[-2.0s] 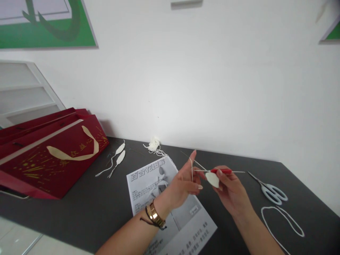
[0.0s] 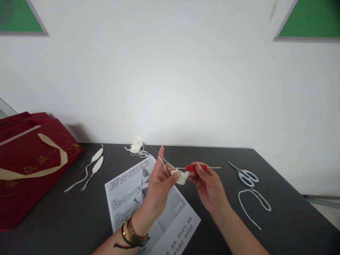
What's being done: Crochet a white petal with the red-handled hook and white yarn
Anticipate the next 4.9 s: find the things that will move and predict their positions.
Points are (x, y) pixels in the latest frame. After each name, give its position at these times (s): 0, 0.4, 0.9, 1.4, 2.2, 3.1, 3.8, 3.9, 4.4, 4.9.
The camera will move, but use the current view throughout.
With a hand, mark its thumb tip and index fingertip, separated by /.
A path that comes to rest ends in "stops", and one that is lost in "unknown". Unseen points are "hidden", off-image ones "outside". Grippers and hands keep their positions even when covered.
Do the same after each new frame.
red-handled crochet hook: (196, 168) (201, 167) (210, 170) (212, 173) (204, 191) (205, 197) (221, 184) (221, 183) (204, 168) (199, 170)
white crocheted petal with wire: (181, 177) (182, 179) (182, 179) (180, 176) (178, 167) (176, 165) (185, 187) (185, 189) (183, 172) (180, 166)
left hand: (178, 171)/(162, 149) (179, 173)/(163, 149) (179, 174)/(163, 150) (177, 172)/(162, 149) (174, 171)/(154, 150) (174, 169)/(154, 145) (181, 186)/(174, 151) (181, 187)/(176, 152) (179, 176)/(170, 151) (176, 173)/(168, 153)
right hand: (197, 165)/(194, 164) (202, 164)/(199, 167) (206, 169)/(203, 173) (208, 172)/(204, 174) (189, 185)/(185, 179) (191, 188)/(185, 183) (206, 184)/(202, 182) (207, 184)/(203, 182) (202, 164)/(197, 167) (196, 166)/(190, 167)

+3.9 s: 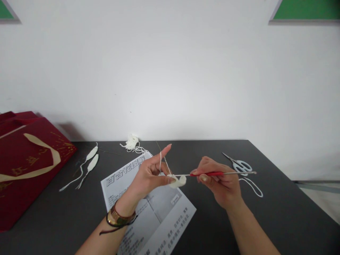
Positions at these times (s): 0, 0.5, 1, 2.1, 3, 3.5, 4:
red-handled crochet hook: (212, 174) (197, 160) (192, 162) (205, 169) (202, 168) (190, 163) (199, 163)
white crocheted petal with wire: (178, 181) (176, 165) (174, 159) (172, 175) (166, 197) (174, 175) (174, 177)
left hand: (174, 180)/(169, 146) (172, 170)/(163, 145) (170, 167)/(162, 147) (167, 169)/(165, 145) (165, 189)/(176, 165) (174, 173)/(171, 152) (173, 172)/(170, 151)
right hand: (199, 176)/(195, 174) (195, 156)/(190, 160) (189, 159)/(184, 160) (196, 171)/(192, 167) (200, 168)/(195, 170) (190, 159)/(184, 160) (195, 161)/(190, 163)

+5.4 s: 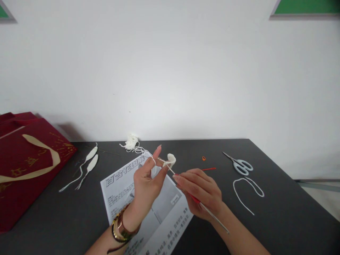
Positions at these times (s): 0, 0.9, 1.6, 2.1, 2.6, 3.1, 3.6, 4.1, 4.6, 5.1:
red-handled crochet hook: (193, 197) (193, 194) (210, 180) (212, 181) (207, 176) (198, 172) (206, 175) (199, 174) (196, 166) (187, 164)
white crocheted petal with wire: (170, 160) (168, 156) (170, 183) (168, 195) (166, 199) (165, 200) (163, 203) (162, 204) (172, 190) (174, 171)
left hand: (168, 166)/(166, 156) (165, 163)/(165, 153) (170, 181)/(169, 181) (170, 192)/(167, 192) (168, 197)/(168, 191) (168, 199)/(166, 192) (165, 203)/(166, 191) (164, 204)/(175, 180) (170, 188)/(175, 172) (172, 172)/(170, 165)
right hand: (183, 187)/(175, 179) (185, 185)/(175, 178) (195, 180)/(189, 178) (196, 185)/(192, 184) (197, 182)/(192, 180) (194, 172)/(189, 174) (196, 182)/(191, 181) (193, 174)/(189, 176) (192, 162)/(188, 168) (187, 160)/(184, 162)

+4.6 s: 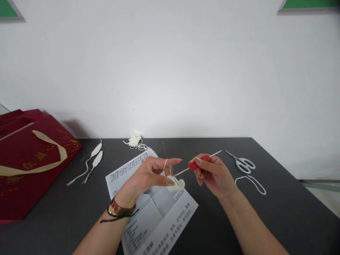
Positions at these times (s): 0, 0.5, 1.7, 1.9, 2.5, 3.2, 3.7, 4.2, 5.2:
red-handled crochet hook: (199, 163) (190, 161) (192, 191) (194, 187) (203, 169) (206, 172) (201, 168) (208, 174) (201, 190)
white crocheted petal with wire: (176, 185) (178, 167) (178, 164) (178, 164) (171, 173) (157, 186) (159, 184) (156, 189) (173, 165)
left hand: (174, 183)/(178, 168) (176, 168)/(174, 161) (174, 163)/(168, 148) (174, 164)/(171, 146) (167, 165)/(170, 146) (156, 177)/(172, 154) (159, 179)/(171, 156) (155, 182)/(168, 162) (171, 165)/(158, 139)
right hand: (195, 159)/(191, 164) (190, 157)/(187, 159) (184, 183)/(177, 172) (186, 184)/(178, 175) (193, 169)/(191, 166) (198, 174)/(194, 171) (196, 168)/(193, 165) (201, 177)/(197, 174) (189, 183)/(185, 174)

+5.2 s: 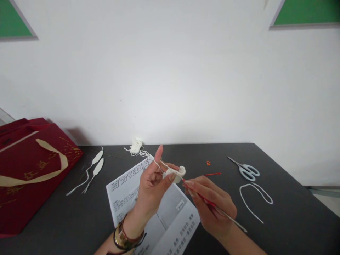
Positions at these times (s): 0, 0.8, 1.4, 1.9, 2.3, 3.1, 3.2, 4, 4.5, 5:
red-handled crochet hook: (205, 200) (200, 173) (193, 202) (205, 184) (206, 181) (210, 182) (210, 180) (196, 167) stops
white crocheted petal with wire: (176, 174) (180, 174) (180, 174) (170, 183) (165, 190) (159, 199) (160, 200) (176, 183) (179, 178) (176, 180)
left hand: (174, 174)/(160, 147) (179, 176)/(168, 149) (176, 174)/(168, 151) (167, 176)/(169, 149) (164, 183)/(174, 154) (160, 192)/(179, 166) (161, 193)/(179, 167) (178, 182)/(180, 163) (179, 176)/(180, 160) (179, 175)/(178, 163)
right hand: (192, 193)/(188, 184) (196, 171)/(192, 168) (190, 200)/(179, 189) (196, 183)/(193, 179) (199, 182)/(196, 179) (202, 186)/(197, 184) (203, 184)/(199, 182) (195, 163)/(190, 164) (194, 163)/(189, 165) (194, 163)/(191, 163)

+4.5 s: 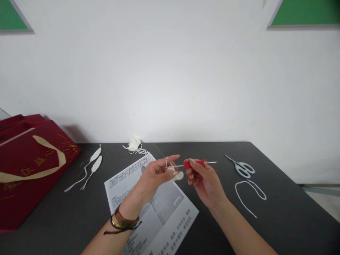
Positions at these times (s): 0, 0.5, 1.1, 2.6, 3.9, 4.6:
red-handled crochet hook: (193, 164) (194, 163) (194, 164) (204, 184) (194, 165) (195, 163)
white crocheted petal with wire: (176, 174) (174, 176) (176, 180) (173, 173) (180, 182) (176, 182)
left hand: (177, 172)/(178, 157) (177, 172)/(176, 160) (178, 175)/(178, 160) (175, 170)/(175, 163) (182, 175)/(180, 158) (181, 171)/(172, 149)
right hand: (191, 160)/(186, 162) (192, 160)/(188, 160) (191, 160)/(187, 161) (192, 182)/(187, 176) (194, 159)/(189, 163) (195, 159)/(190, 159)

